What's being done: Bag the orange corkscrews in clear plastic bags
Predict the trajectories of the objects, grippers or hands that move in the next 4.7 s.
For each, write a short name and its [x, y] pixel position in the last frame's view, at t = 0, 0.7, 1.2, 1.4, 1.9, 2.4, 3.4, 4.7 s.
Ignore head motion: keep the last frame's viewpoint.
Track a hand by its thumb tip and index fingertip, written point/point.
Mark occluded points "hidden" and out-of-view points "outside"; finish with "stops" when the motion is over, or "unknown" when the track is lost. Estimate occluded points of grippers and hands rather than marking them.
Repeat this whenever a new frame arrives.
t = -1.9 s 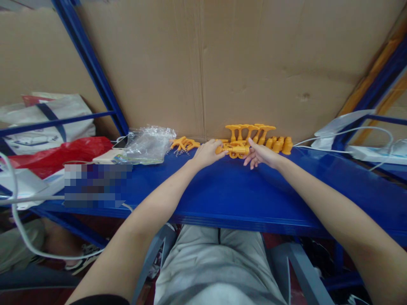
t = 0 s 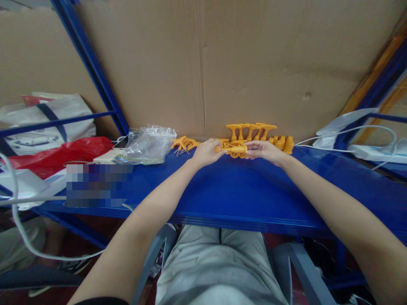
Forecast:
orange T-handle corkscrew: [219, 149] [220, 149] [220, 149] [221, 148] [242, 138] stops
orange corkscrew sleeve: [238, 149] [238, 149] [239, 148] [240, 147] [258, 144] [253, 149] stops
left hand: [224, 151]/[220, 148] [225, 151]/[220, 149] [226, 151]/[220, 149] [225, 149]/[223, 144] [206, 148]/[207, 140] [199, 156]/[198, 150] [190, 154]/[188, 146] [186, 139]/[192, 133]
right hand: [243, 153]/[240, 146] [243, 152]/[241, 147] [243, 151]/[240, 144] [243, 149]/[243, 143] [260, 143]/[260, 146] [256, 151]/[259, 151] [254, 155]/[256, 152] [254, 155]/[255, 152]

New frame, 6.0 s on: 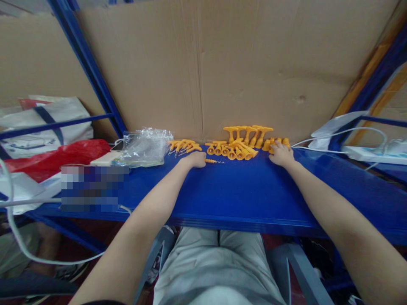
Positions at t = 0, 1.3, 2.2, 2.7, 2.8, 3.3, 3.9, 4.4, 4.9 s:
orange T-handle corkscrew: [209, 161] [210, 159] [214, 159] [214, 158] [213, 159] [213, 158] [220, 157] [219, 154] [217, 152]
orange corkscrew sleeve: [272, 149] [258, 154] [236, 165] [237, 160] [238, 159] [239, 160] [237, 159] [238, 154] [236, 152]
left hand: [200, 163]/[204, 162] [203, 162]/[206, 159] [207, 162]/[210, 159] [207, 162]/[210, 160] [207, 163]/[210, 160] [207, 163]/[210, 159] [217, 160]/[218, 155] [222, 156]/[220, 154] [219, 155]/[217, 151]
right hand: [269, 153]/[269, 145] [251, 158]/[248, 153] [233, 169]/[235, 167] unknown

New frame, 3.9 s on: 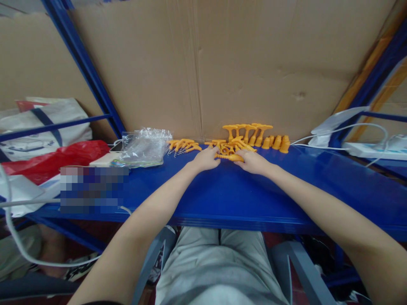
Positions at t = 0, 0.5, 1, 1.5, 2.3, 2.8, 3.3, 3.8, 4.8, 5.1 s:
orange corkscrew sleeve: [237, 158] [238, 153] stops
left hand: [217, 159]/[217, 154] [222, 155]/[219, 153] [219, 154]/[217, 150] [219, 153]/[217, 149] [218, 153]/[216, 149] [218, 152]/[217, 148] [222, 152]/[216, 148] stops
right hand: [235, 161]/[232, 158] [237, 157]/[233, 149] [238, 149]/[237, 150] [241, 141]/[239, 157] [239, 154]/[238, 153] [240, 142]/[238, 157] [238, 152]/[235, 143] [238, 150]/[235, 147] [237, 156]/[236, 148] [240, 150]/[242, 156]

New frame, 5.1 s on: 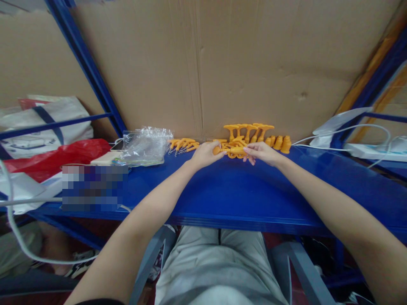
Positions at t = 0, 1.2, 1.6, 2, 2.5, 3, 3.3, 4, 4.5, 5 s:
orange T-handle corkscrew: [219, 150] [247, 130] [243, 137] [245, 140] [244, 139] stops
orange corkscrew sleeve: [237, 150] [262, 135] [258, 144] [260, 145] [260, 146] stops
orange T-handle corkscrew: hidden hidden [196, 147] [196, 147] [195, 148] [195, 150] [195, 150] [196, 152] [198, 156] [209, 148]
orange corkscrew sleeve: hidden hidden hidden hidden [279, 142] [279, 142] [279, 142] [279, 142] [279, 152] [277, 149]
left hand: [225, 152]/[220, 151] [203, 146]/[201, 134] [199, 154]/[199, 149] [196, 154]/[196, 150] [195, 153]/[198, 154] [195, 153]/[199, 154] [195, 153]/[197, 150] [196, 155]/[196, 153] [199, 157]/[200, 155] [203, 149]/[208, 146]
right hand: [240, 150]/[243, 156] [259, 134]/[264, 135] [257, 148]/[259, 142] [259, 150]/[259, 143] [260, 152]/[259, 145] [261, 154]/[259, 148] [260, 154]/[259, 145] [282, 150]/[282, 142] [275, 152]/[277, 150] [275, 151]/[276, 147]

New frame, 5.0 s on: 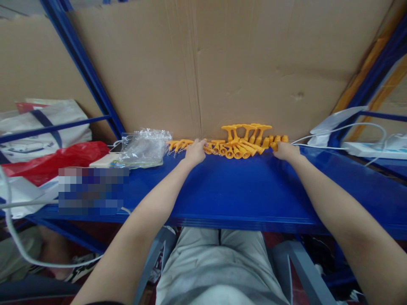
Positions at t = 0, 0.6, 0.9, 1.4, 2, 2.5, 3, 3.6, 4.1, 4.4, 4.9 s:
orange T-handle corkscrew: [207, 149] [215, 148] stops
orange corkscrew sleeve: [275, 148] [251, 148] [246, 149] [241, 150] [240, 149] [238, 148] [236, 148] stops
left hand: [201, 150]/[207, 147] [214, 150]/[215, 146] [215, 151]/[216, 147] [218, 152]/[219, 148] [218, 152]/[218, 148] [218, 152]/[218, 147] [218, 152]/[216, 147] stops
right hand: [273, 151]/[275, 147] [249, 150]/[247, 146] [244, 152]/[243, 147] [240, 152]/[236, 146] [238, 152]/[234, 145] [239, 151]/[233, 143] [238, 154]/[235, 142] [237, 154]/[236, 144] [236, 148]/[239, 151] [238, 139]/[243, 153] [235, 147]/[238, 148]

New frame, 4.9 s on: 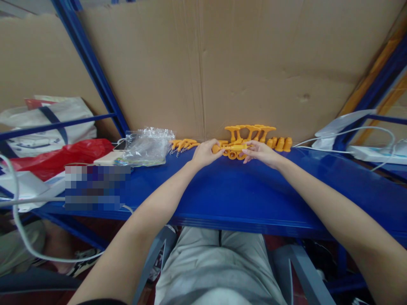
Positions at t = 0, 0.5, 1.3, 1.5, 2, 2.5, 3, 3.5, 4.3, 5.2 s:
orange T-handle corkscrew: [218, 149] [219, 149] [219, 148] [219, 148] [219, 149] [219, 148] [219, 149] [219, 148] [219, 149] [232, 141]
orange corkscrew sleeve: [238, 148] [241, 149] [241, 149] [240, 149] [240, 150] [240, 149] [240, 149] [240, 149] [240, 150] [250, 144]
right hand: [239, 147]/[242, 148] [245, 136]/[242, 156] [245, 139]/[245, 154] [242, 145]/[239, 149] [241, 147]/[241, 148] [240, 148]/[242, 150] [240, 143]/[244, 153] [240, 145]/[238, 150] [239, 144]/[240, 153] [254, 139]/[252, 145]

